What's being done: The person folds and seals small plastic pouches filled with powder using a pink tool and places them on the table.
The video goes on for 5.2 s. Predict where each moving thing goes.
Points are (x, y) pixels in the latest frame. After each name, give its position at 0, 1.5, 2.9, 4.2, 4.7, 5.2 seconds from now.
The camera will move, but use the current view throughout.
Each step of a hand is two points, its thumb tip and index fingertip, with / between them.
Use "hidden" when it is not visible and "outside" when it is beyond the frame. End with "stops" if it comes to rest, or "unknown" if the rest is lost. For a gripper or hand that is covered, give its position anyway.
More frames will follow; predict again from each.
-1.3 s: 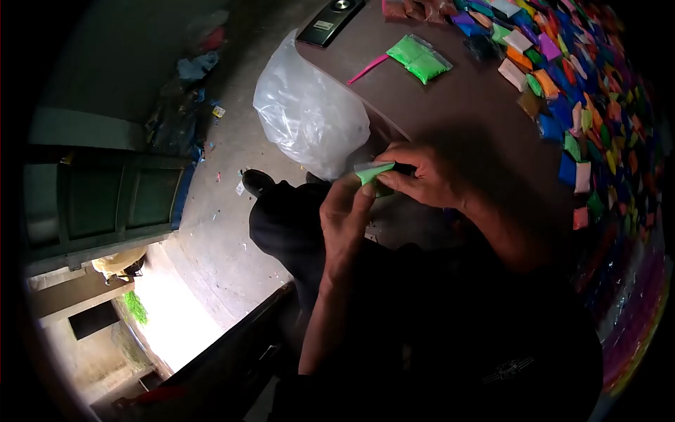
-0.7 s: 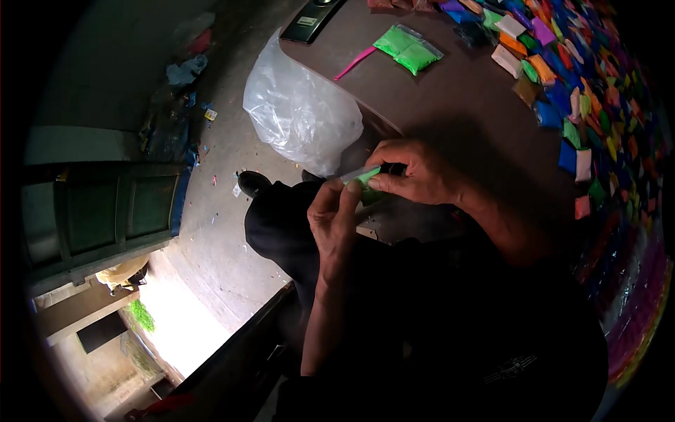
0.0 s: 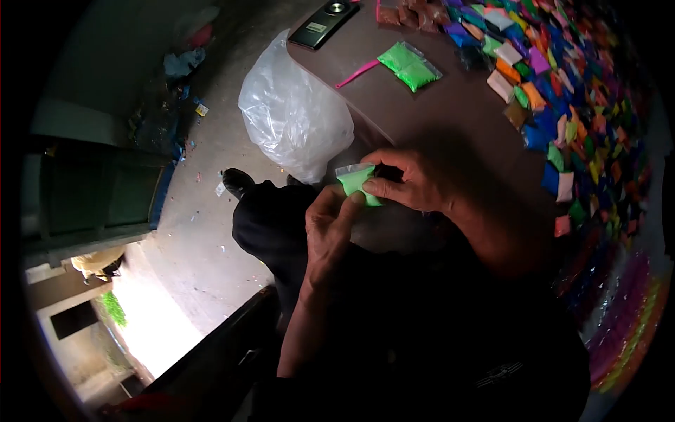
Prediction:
green powder pouch: (359, 183) (358, 216) (356, 213) (362, 212) (363, 208) (380, 205)
left hand: (358, 197)/(359, 193) (347, 213)/(350, 215) (342, 210)/(343, 203) (358, 211)/(354, 211) (360, 215)/(358, 212) (374, 210)/(374, 206)
right hand: (368, 188)/(361, 174) (360, 210)/(358, 200) (363, 219)/(362, 212) (364, 213)/(364, 204) (370, 211)/(369, 200) (390, 212)/(389, 201)

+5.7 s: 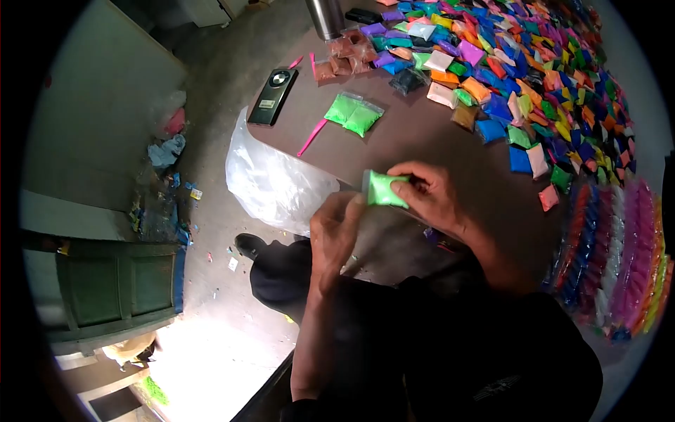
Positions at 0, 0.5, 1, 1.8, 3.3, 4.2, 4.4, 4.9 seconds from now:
green powder pouch: (386, 189) (397, 163) (396, 160) (396, 163) stops
pink plastic tool: (312, 137) (312, 136) (297, 143) (367, 168) (378, 172) (381, 171) (371, 172) (383, 154)
left hand: (360, 199)/(358, 199) (315, 146)/(305, 140) (295, 146)/(292, 147) (367, 171)/(362, 174) (375, 174)/(369, 180) (375, 177)/(371, 180) (369, 172)/(366, 176) (381, 153)/(377, 156)
right hand: (393, 185)/(390, 178) (413, 151)/(416, 152) (406, 161)/(409, 153) (406, 164)/(407, 156) (407, 164)/(405, 156) (408, 160)/(409, 159) stops

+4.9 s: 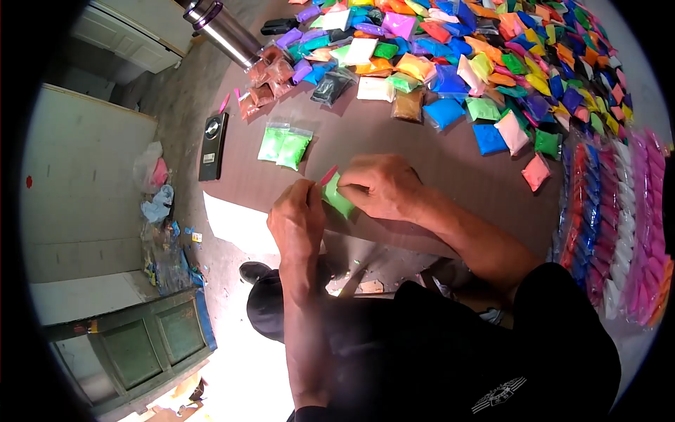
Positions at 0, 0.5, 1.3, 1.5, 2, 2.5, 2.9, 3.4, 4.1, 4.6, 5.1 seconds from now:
green powder pouch: (337, 196) (335, 195) (333, 196) (333, 197) (333, 198) (328, 196) stops
pink plastic tool: (326, 178) (316, 187) (330, 205) (314, 206) (315, 209) (323, 213) (318, 218) (326, 219) (305, 219) stops
left hand: (315, 185)/(312, 189) (307, 198)/(304, 203) (320, 219)/(319, 224) (309, 216)/(308, 220) (310, 223)/(309, 227) (318, 227)/(315, 230) (316, 231)/(313, 232) (321, 236)/(317, 236) (305, 234)/(302, 235) (304, 232)/(301, 232) (303, 230)/(299, 228)

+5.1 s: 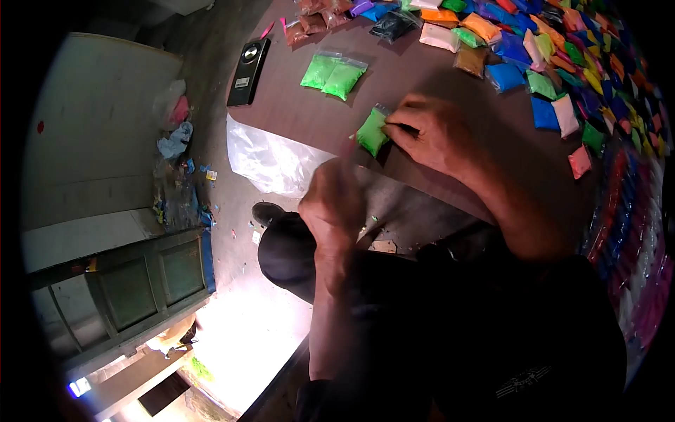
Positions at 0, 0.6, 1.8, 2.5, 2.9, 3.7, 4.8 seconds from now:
pink plastic tool: (348, 151) (349, 143) (368, 147) (336, 151) (348, 152) (341, 140) (364, 123)
left hand: (344, 163)/(340, 161) (342, 160)/(338, 162) (356, 164)/(352, 164) (335, 167)/(332, 167) (342, 172)/(337, 171) (334, 155)/(332, 156) (354, 135)/(350, 137)
right hand: (390, 130)/(394, 126) (389, 136)/(381, 115) (389, 144)/(381, 119) (388, 152)/(380, 122) (393, 136)/(395, 127) (392, 129)/(391, 127) (393, 133)/(399, 125)

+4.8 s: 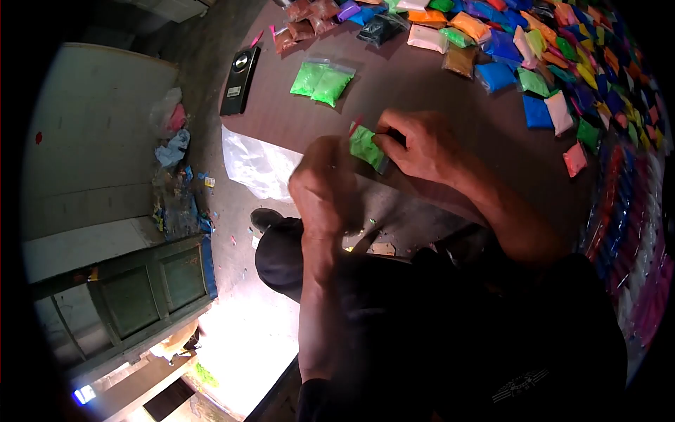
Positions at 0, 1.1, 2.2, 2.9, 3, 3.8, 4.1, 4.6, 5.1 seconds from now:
pink plastic tool: (352, 130) (351, 159) (352, 148) (338, 140) (354, 135) (340, 140) (358, 148) (351, 157) (351, 164)
left hand: (343, 142)/(339, 145) (344, 173)/(340, 175) (346, 160)/(344, 163) (334, 155)/(331, 161) (343, 150)/(340, 157) (334, 153)/(328, 157) (351, 162)/(346, 165) (345, 172)/(342, 175) (345, 179)/(342, 182)
right hand: (381, 138)/(388, 130) (384, 142)/(368, 123) (373, 146)/(379, 130) (377, 147)/(378, 132) (374, 148)/(379, 134) (371, 159)/(376, 147) (373, 149)/(371, 137) stops

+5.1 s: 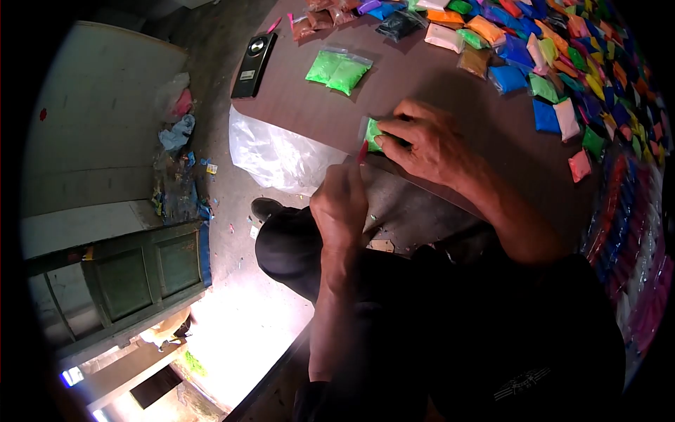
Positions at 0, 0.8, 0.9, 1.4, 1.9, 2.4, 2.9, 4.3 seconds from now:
pink plastic tool: (363, 153) (370, 142) (365, 141) (364, 136) (369, 131) (368, 124) (363, 128) (356, 147)
left hand: (355, 167)/(352, 170) (360, 157)/(358, 164) (356, 156)/(353, 164) (357, 150)/(351, 152) (360, 144)/(355, 149) (357, 139)/(352, 142) (354, 143)/(349, 149) (347, 161)/(345, 163)
right hand: (383, 140)/(386, 129) (383, 142)/(388, 129) (383, 142)/(391, 128) (388, 146)/(397, 123) (390, 146)/(402, 127) (390, 145)/(401, 127) (390, 145)/(400, 126) (387, 141)/(389, 129)

